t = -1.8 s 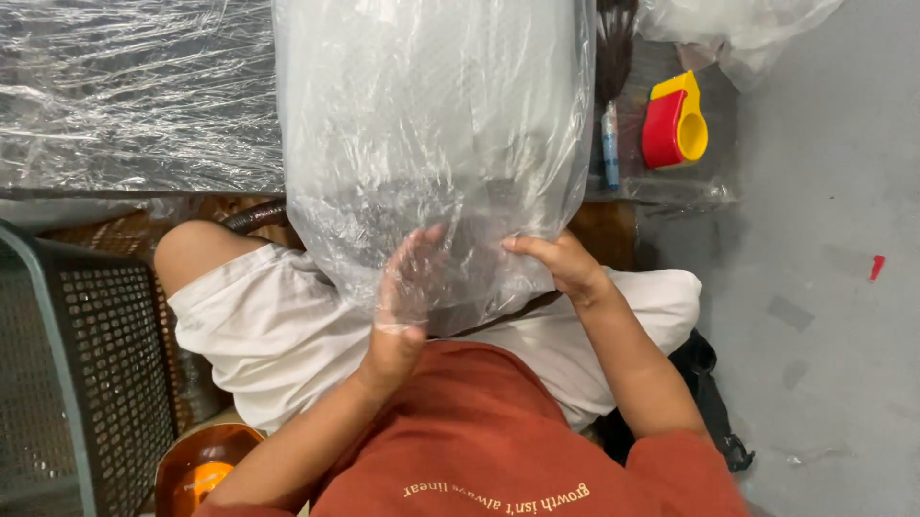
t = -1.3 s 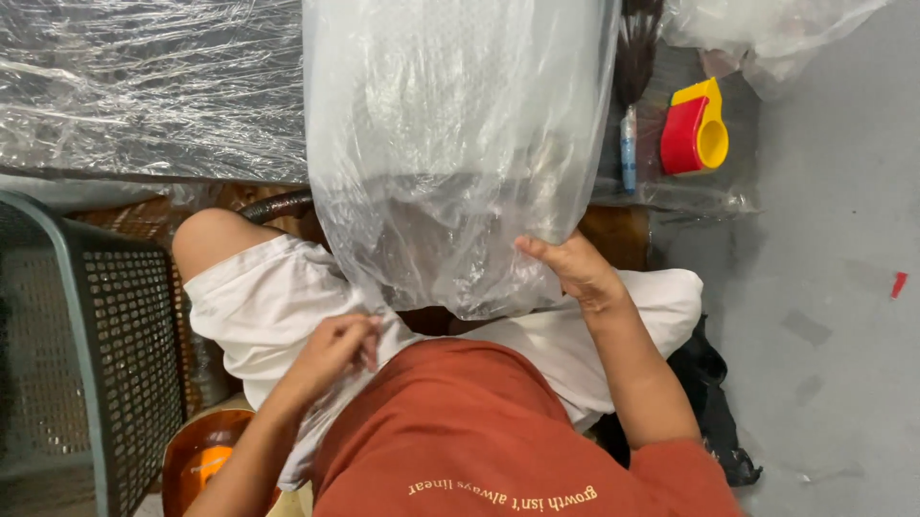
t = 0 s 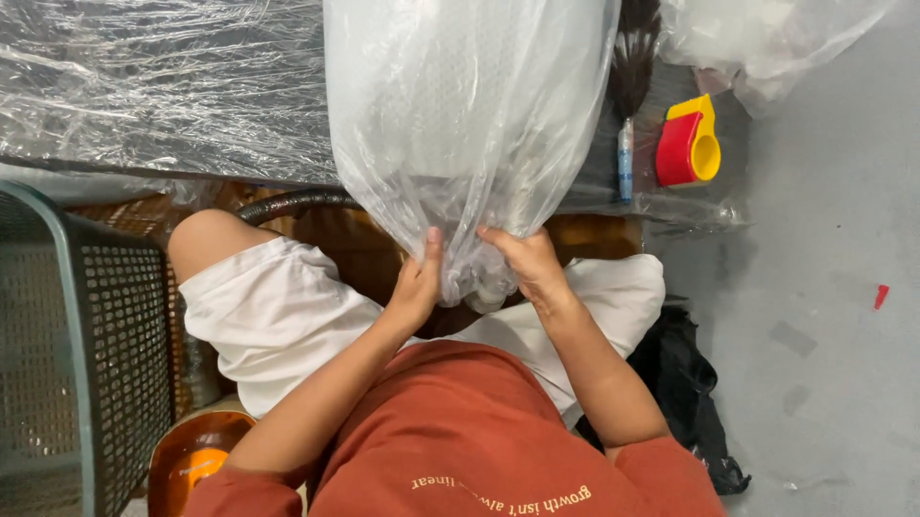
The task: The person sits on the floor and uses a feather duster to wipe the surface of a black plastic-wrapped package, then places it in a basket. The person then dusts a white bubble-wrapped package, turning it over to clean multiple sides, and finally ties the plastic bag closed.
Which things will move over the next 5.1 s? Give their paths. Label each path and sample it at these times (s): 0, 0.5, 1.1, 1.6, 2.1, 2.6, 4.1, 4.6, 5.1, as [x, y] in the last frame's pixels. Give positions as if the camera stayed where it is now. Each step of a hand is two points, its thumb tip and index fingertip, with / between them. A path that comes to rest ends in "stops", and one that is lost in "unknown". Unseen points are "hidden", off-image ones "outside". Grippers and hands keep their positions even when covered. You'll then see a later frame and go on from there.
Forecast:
white package in clear plastic bag: [469, 115] [473, 101] [475, 53] [481, 7] [491, 20] [466, 68] [471, 36] stops
left hand: [456, 222]/[445, 235] [471, 245]/[464, 256] [470, 285]/[431, 256] [439, 188]/[425, 199] [443, 198]/[434, 202] [212, 383]/[205, 396] [408, 119]/[380, 96] [497, 61]/outside [495, 66]/outside
right hand: [474, 228]/[492, 206] [457, 238]/[474, 207] [435, 226]/[461, 205] [426, 215]/[456, 188] [446, 227]/[466, 214] [473, 224]/[486, 236] [447, 241]/[457, 245] [448, 257]/[460, 265] [448, 259]/[461, 268]

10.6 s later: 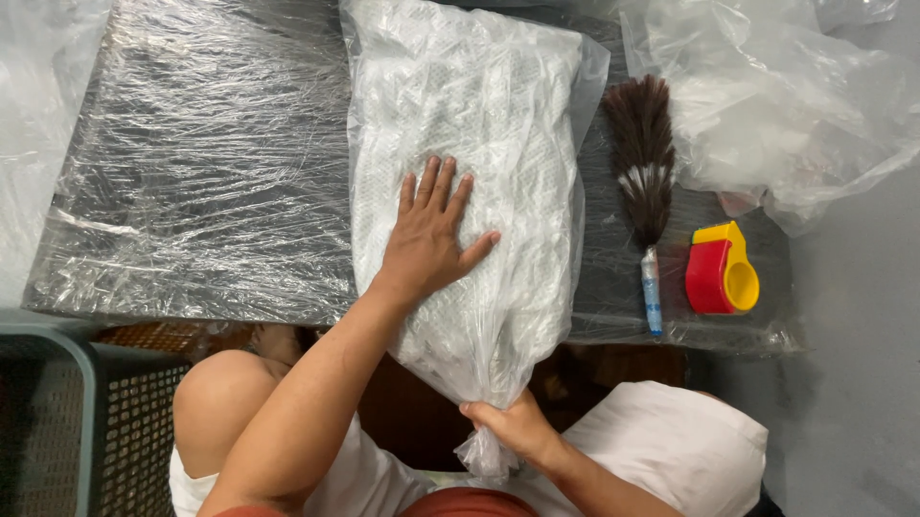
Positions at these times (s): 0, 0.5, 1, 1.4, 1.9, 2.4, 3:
right hand: [464, 407]/[475, 418] [465, 407]/[474, 416] [465, 407]/[475, 415] [465, 407]/[477, 419] [466, 407]/[476, 418] [462, 411]/[472, 417] [462, 410]/[469, 400]

